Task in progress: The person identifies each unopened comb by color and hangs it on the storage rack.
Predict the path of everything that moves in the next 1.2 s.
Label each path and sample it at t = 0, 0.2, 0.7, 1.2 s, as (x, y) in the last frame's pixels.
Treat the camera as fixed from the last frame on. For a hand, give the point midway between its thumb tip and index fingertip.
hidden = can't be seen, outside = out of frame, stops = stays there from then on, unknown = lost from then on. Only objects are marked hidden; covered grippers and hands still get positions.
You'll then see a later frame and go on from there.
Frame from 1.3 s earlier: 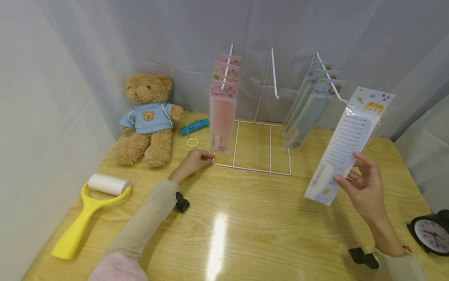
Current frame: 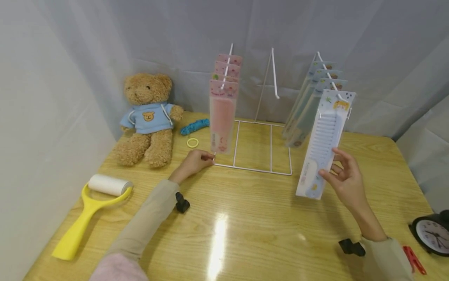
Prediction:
packaged pale blue comb: (324, 145) (322, 138) (320, 130) (317, 124)
right hand: (316, 160) (312, 154) (308, 150) unknown

